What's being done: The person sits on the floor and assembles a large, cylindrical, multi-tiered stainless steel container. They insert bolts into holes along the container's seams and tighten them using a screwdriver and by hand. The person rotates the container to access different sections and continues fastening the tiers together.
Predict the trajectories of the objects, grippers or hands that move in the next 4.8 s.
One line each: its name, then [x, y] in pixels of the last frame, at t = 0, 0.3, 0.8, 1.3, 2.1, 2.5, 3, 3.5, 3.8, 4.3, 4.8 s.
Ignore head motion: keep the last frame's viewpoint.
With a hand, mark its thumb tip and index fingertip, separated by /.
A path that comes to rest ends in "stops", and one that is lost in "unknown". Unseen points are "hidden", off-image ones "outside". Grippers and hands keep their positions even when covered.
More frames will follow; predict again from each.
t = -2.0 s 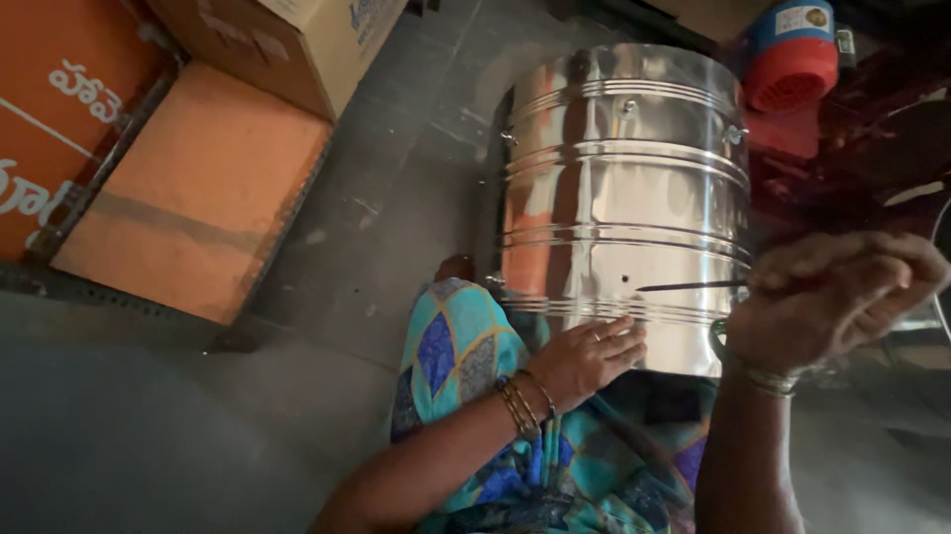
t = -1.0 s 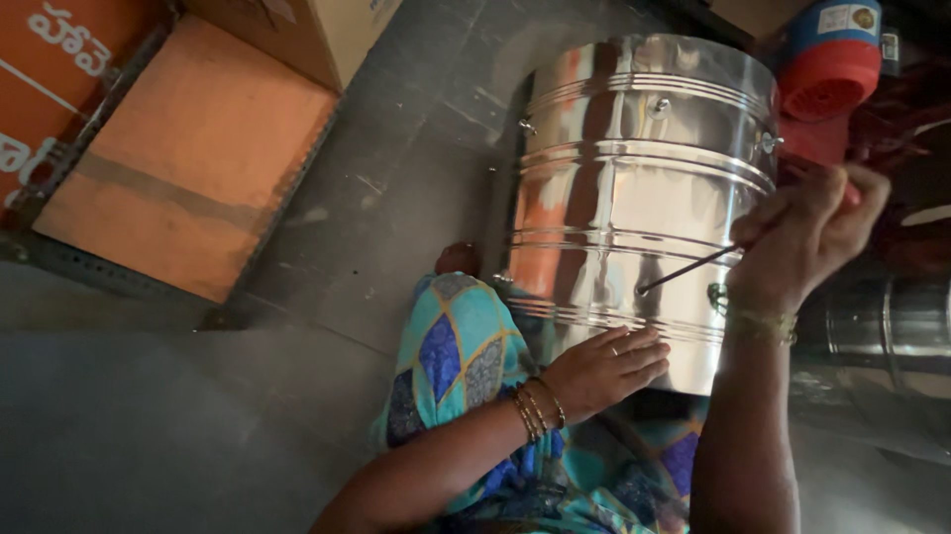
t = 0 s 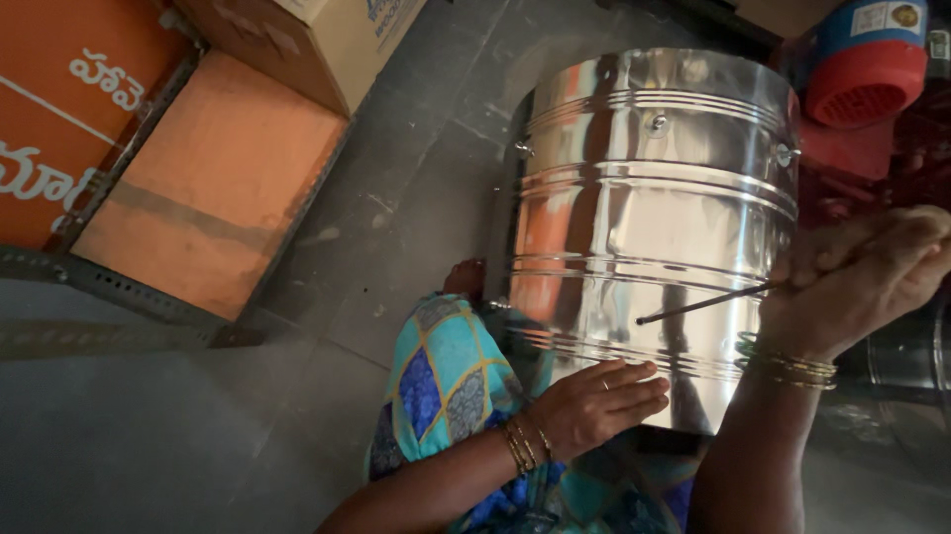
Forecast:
ribbed stainless steel drum: [648, 237] [641, 240] [633, 237] [629, 242] [626, 245] [632, 241] [639, 245] [642, 244] [647, 245] [641, 241] [637, 234]
red-handled screwdriver: [780, 286] [751, 288] [712, 346] [700, 290] [696, 289] [725, 356] [764, 354] [644, 373] [597, 381] [684, 268] [662, 235]
left hand: [629, 417]/[664, 399] [628, 415]/[661, 397] [625, 412]/[655, 393] [628, 416]/[660, 395] [625, 419]/[655, 396] [623, 418]/[655, 394] [625, 410]/[656, 392] [627, 409]/[641, 398] [636, 427]/[656, 414] [631, 415]/[665, 393] [627, 412]/[662, 391]
right hand: [927, 236]/[867, 244] [836, 249]/[815, 241] [757, 337]/[735, 334] [718, 217]/[740, 213] [724, 228]/[722, 241] [786, 352]/[810, 352] [860, 340]/[878, 347] [619, 384]/[640, 379] [528, 425]/[547, 409] [702, 192]/[719, 189] [668, 142]/[678, 150]

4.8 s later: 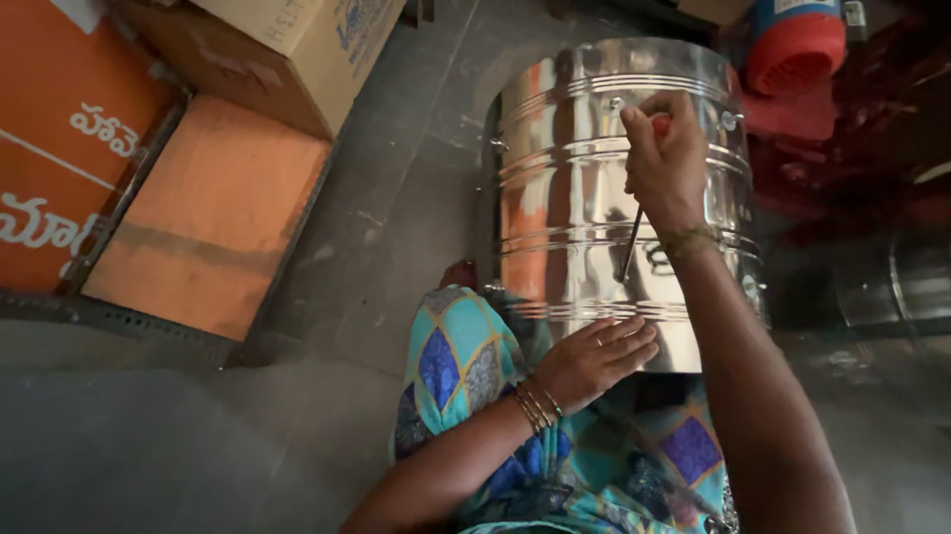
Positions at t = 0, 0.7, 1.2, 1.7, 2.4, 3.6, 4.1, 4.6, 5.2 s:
ribbed stainless steel drum: [620, 203] [620, 211] [622, 209] [625, 213] [683, 226] [706, 243] [618, 222] [585, 215] [686, 238]
red-handled screwdriver: [643, 203] [713, 256] [678, 323] [818, 355] outside outside stops
left hand: [625, 368]/[655, 345] [611, 369]/[640, 348] [618, 368]/[647, 348] [618, 370]/[649, 352] [618, 348]/[648, 339] [634, 343]/[652, 328] [547, 331]/[551, 302] [503, 297]/[504, 287] [623, 367]/[621, 320]
right hand: [637, 113]/[648, 120] [790, 201]/[784, 210] [699, 337]/[703, 339] [854, 365]/[891, 371] outside outside [742, 533]/[744, 532] [735, 520]/[735, 519] [713, 499]/[717, 507]

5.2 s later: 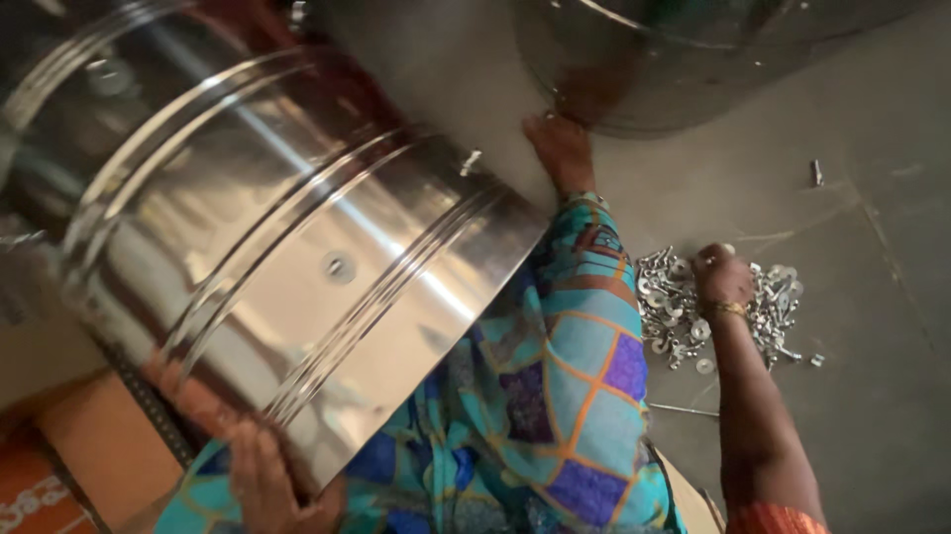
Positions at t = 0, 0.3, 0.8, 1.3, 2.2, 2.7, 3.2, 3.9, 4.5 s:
ribbed stainless steel drum: [260, 223] [204, 269] [114, 418] [132, 405] [117, 403] stops
steel eye bolt: hidden [698, 236] [489, 348] [364, 372] [342, 381] [350, 380] [302, 415] [295, 426] [301, 419]
flat steel washer: hidden hidden hidden [310, 398] [328, 400] [314, 406] [302, 411] [275, 446] [289, 428]
left hand: [319, 458]/[261, 428] [277, 475]/[251, 440] [222, 533]/[191, 518] [211, 491]/[208, 462] [261, 518]/[268, 493] [213, 447]/[266, 426] [137, 484]/[203, 450] outside/[139, 488] outside/[152, 474]
right hand: [692, 259]/[705, 260] [697, 250]/[698, 251] [462, 424]/[450, 408] [297, 440]/[280, 452] [290, 439]/[289, 424] [270, 465]/[273, 444] [225, 512]/[226, 485] [224, 528]/[226, 501] [248, 519]/[242, 500]

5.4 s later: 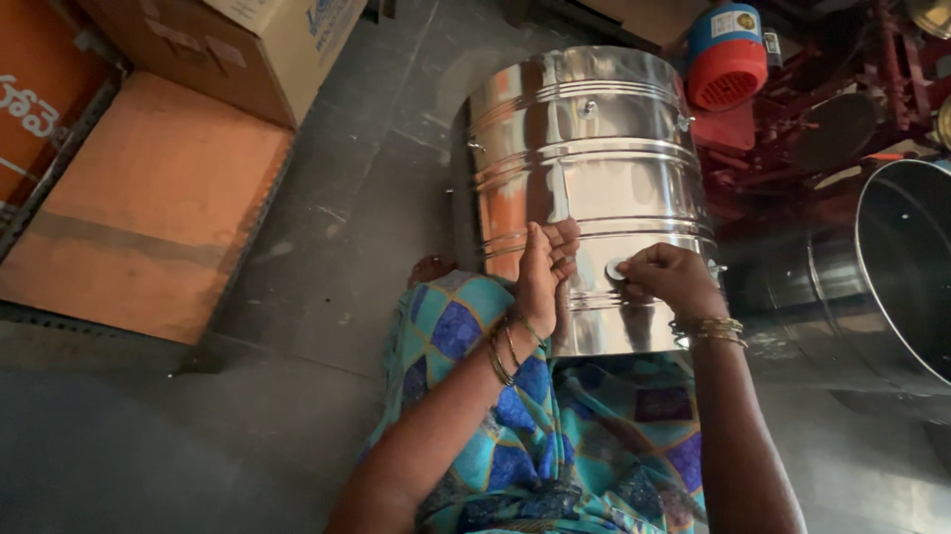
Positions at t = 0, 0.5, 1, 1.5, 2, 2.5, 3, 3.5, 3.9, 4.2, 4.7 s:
ribbed stainless steel drum: [590, 200] [594, 199] [614, 212] [608, 218] [618, 226] [641, 221] [634, 206] stops
left hand: [531, 228]/[573, 226] [559, 230]/[577, 236] [593, 372]/[602, 289] [536, 328]/[566, 276] [560, 331]/[588, 268] [609, 295]/[596, 248] [631, 247]/[632, 230] [658, 260]/[652, 251] stops
right hand: [625, 267]/[629, 271] [669, 274]/[669, 269] [715, 359]/[742, 345] [707, 369]/[711, 371] [699, 397]/[718, 386] [643, 400]/[649, 381] [596, 313]/[605, 296] [622, 303]/[614, 289] [613, 307]/[605, 293] [621, 304]/[611, 290] [623, 306]/[613, 293]

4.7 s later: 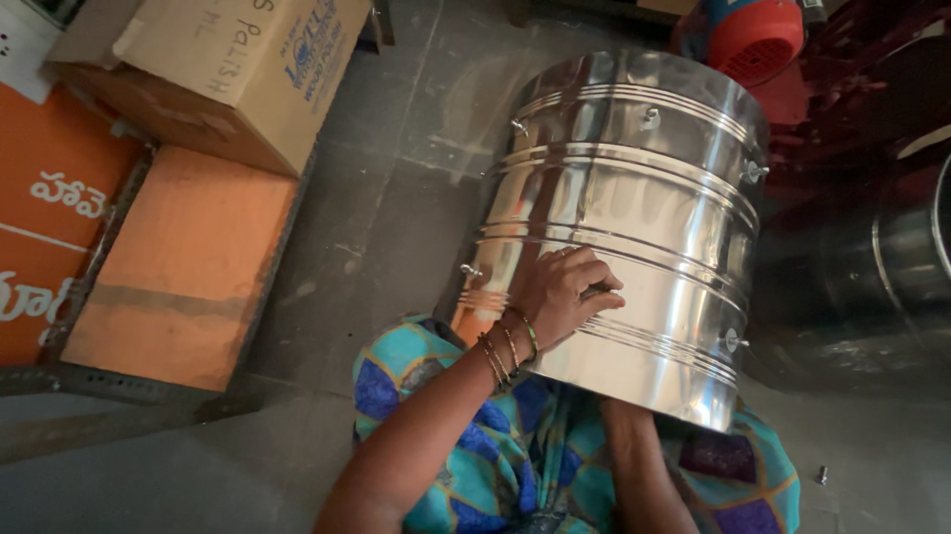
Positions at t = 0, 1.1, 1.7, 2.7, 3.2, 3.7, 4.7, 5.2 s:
right hand: [622, 339]/[612, 323] [592, 350]/[601, 334] [589, 348]/[599, 331] [595, 345]/[605, 333] [595, 347]/[590, 337] [599, 341]/[594, 330] [589, 351]/[597, 335] [595, 348]/[597, 335]

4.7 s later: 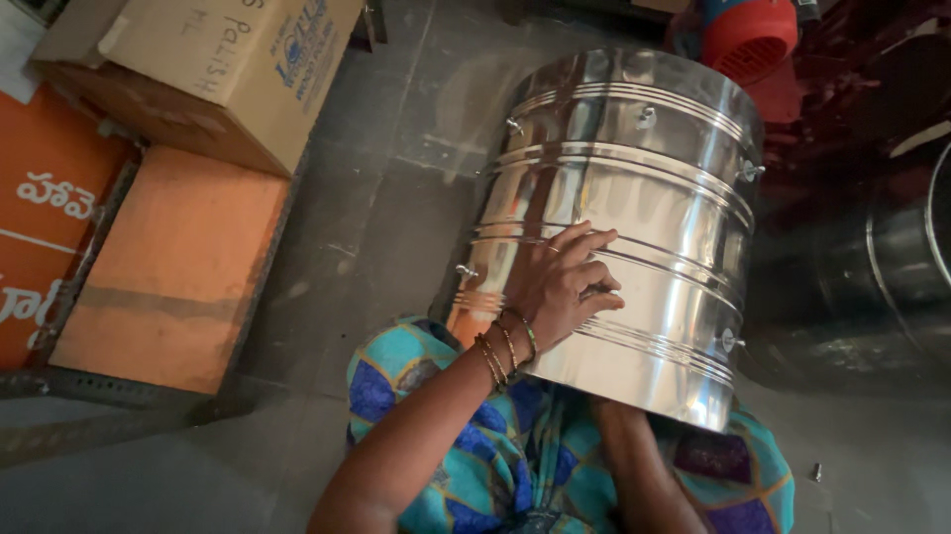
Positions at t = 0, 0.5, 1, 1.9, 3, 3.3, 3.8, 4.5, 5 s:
left hand: [616, 307]/[606, 291] [617, 305]/[608, 289] [616, 305]/[606, 289] [617, 303]/[604, 288] [617, 303]/[607, 286] [615, 304]/[606, 289] [614, 303]/[604, 287] [613, 302]/[602, 287] [623, 360]/[613, 267]
right hand: [584, 346]/[592, 330] [590, 343]/[592, 330] [589, 345]/[597, 330] [586, 333]/[592, 317] [592, 335]/[599, 324] [593, 334]/[600, 325] [593, 332]/[601, 323] [579, 333]/[591, 321] [613, 378]/[600, 367]

